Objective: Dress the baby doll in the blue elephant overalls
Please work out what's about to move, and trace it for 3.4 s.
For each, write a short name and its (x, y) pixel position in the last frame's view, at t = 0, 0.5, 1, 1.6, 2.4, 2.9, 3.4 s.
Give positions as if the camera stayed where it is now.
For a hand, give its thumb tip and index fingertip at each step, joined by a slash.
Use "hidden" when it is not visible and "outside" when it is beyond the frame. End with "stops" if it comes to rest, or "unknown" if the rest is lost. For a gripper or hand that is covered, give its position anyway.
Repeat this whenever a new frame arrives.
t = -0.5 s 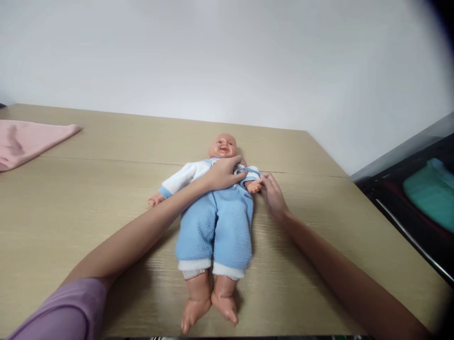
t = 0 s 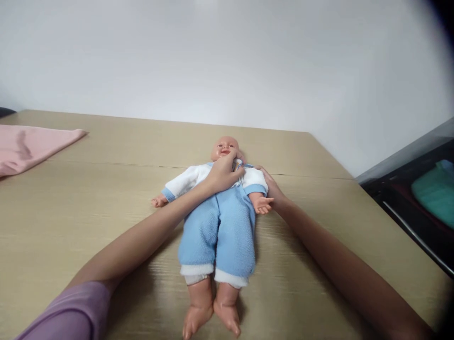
left hand: (242, 168)/(245, 163) (238, 167)/(243, 164) (243, 165)/(245, 166) (255, 186)/(251, 183) (252, 187)/(255, 182) (261, 191)/(264, 174) (256, 184)/(260, 170)

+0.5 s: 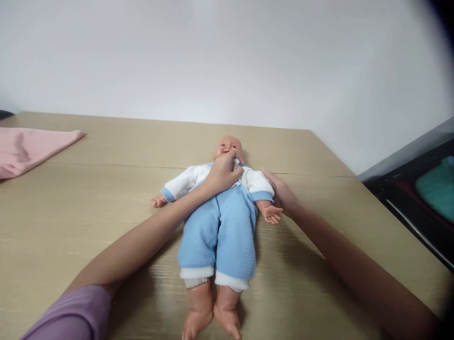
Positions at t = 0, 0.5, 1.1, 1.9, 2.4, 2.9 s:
left hand: (238, 167)/(243, 164) (242, 165)/(244, 166) (255, 186)/(252, 183) (252, 187)/(255, 182) (262, 191)/(264, 174) (257, 184)/(260, 170)
right hand: (258, 172)/(250, 176) (283, 189)/(282, 187) (252, 201)/(254, 203) (257, 192)/(259, 192) (275, 195)/(277, 181) (269, 205)/(275, 173)

